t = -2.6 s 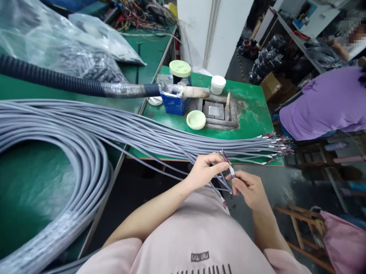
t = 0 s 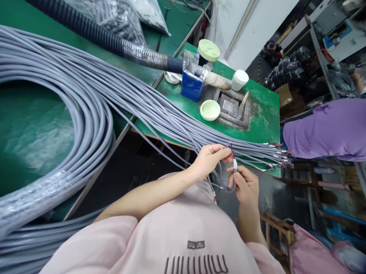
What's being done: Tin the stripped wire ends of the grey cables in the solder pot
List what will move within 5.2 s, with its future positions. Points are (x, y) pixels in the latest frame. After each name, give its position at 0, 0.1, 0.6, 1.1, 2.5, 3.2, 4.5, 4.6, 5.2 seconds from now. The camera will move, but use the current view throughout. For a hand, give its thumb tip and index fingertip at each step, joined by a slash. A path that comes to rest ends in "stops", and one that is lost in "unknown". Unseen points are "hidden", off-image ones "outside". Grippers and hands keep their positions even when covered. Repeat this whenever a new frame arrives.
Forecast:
grey cable with stripped wire ends: (236, 169) (237, 170) (240, 178) (241, 177) (240, 175) (239, 175) (242, 161) (243, 153) (236, 149)
left hand: (232, 150)/(231, 159) (233, 151)/(231, 160) (235, 151)/(231, 153) (234, 149)/(231, 143) (233, 144)/(232, 138) (234, 145)/(232, 144) (215, 136)/(216, 130) (212, 136)/(214, 130) (210, 137)/(211, 137)
right hand: (235, 172)/(228, 170) (235, 170)/(230, 168) (239, 162)/(232, 167) (241, 159)/(234, 166) (239, 158)/(232, 163) (237, 157)/(230, 162) (230, 122)/(228, 125) (225, 111)/(224, 115) (209, 108)/(210, 111)

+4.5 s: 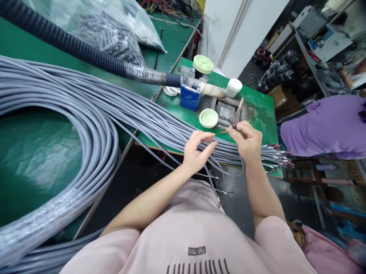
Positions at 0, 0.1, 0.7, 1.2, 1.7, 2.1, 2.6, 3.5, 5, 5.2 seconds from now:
grey cable with stripped wire ends: (243, 166) (243, 158) (237, 154) (244, 142) (244, 141) (243, 141) (246, 141) (243, 186) (246, 184) (268, 202)
left hand: (216, 144)/(216, 138) (212, 143)/(214, 138) (211, 145)/(212, 144) (210, 145)/(212, 143) (210, 144)/(211, 144) (210, 145)/(212, 144) (210, 145)/(212, 144) (235, 153)/(232, 158) (231, 149)/(229, 151) (233, 151)/(229, 151)
right hand: (228, 130)/(227, 132) (223, 119)/(222, 123) (207, 117)/(208, 118) (230, 108)/(230, 111) (229, 110)/(231, 112) (229, 111)/(230, 112) (233, 111)/(235, 115) (233, 155)/(230, 166) (245, 155)/(240, 163) (281, 178)/(274, 182)

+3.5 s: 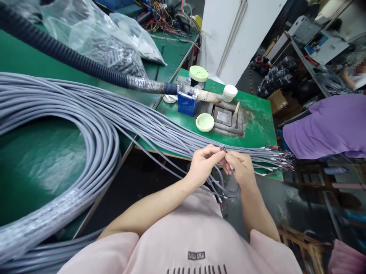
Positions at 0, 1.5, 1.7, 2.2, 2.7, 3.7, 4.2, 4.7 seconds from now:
grey cable with stripped wire ends: (236, 186) (240, 185) (263, 203) (249, 191) (245, 185) (256, 197) (255, 170) hidden
left hand: (226, 152)/(224, 158) (224, 150)/(222, 152) (226, 152)/(223, 152) (256, 164)/(248, 166) (248, 158)/(238, 161) (237, 157)/(234, 160) (230, 173)/(234, 166) (243, 173)/(242, 167)
right hand: (225, 155)/(223, 166) (238, 155)/(233, 163) (275, 178)/(269, 182) (249, 166)/(243, 175) (244, 162)/(239, 170) (281, 177)/(274, 181) (236, 192)/(233, 196) (260, 176)/(257, 172)

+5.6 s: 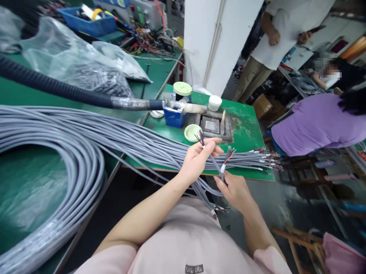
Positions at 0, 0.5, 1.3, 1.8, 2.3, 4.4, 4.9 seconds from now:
grey cable with stripped wire ends: (222, 174) (226, 182) (224, 177) (220, 171) (218, 169) hidden hidden
left hand: (216, 144)/(222, 142) (204, 145)/(213, 145) (204, 144)/(211, 143) (202, 142)/(208, 142) (201, 141)/(206, 141) unknown
right hand: (217, 177)/(218, 179) (216, 182)/(220, 187) (217, 179)/(219, 183) (216, 175)/(218, 181) (215, 174)/(217, 179) (199, 214)/(191, 209) (229, 184)/(231, 148)

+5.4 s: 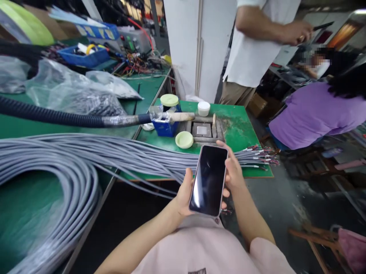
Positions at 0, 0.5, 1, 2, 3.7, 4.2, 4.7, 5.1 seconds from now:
smartphone in pink case: (209, 180) (194, 172) (191, 171) (192, 171) hidden hidden hidden hidden
left hand: (189, 166)/(227, 178) (175, 164)/(208, 165) (174, 165)/(205, 163) (175, 164)/(203, 165) unknown
right hand: (228, 159)/(220, 144) (212, 196)/(212, 174) (197, 203)/(198, 179) (199, 193)/(202, 173) (210, 181)/(210, 164) (221, 188)/(217, 183) (218, 184)/(215, 183) (221, 178)/(219, 176)

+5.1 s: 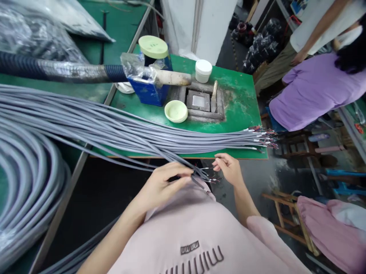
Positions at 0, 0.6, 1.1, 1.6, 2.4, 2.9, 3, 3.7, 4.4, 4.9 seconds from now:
grey cable with stripped wire ends: hidden hidden (234, 170) (205, 166) (201, 164) stops
left hand: (187, 181)/(193, 176) (215, 156)/(216, 148) (221, 174)/(219, 171) (204, 152)/(203, 157) (195, 146)/(197, 158) (193, 144)/(197, 158) (193, 144)/(197, 157) (192, 143)/(194, 150) stops
right hand: (218, 159)/(216, 156) (235, 159)/(236, 151) (252, 164)/(243, 160) (202, 172)/(200, 180) (199, 172)/(197, 177) stops

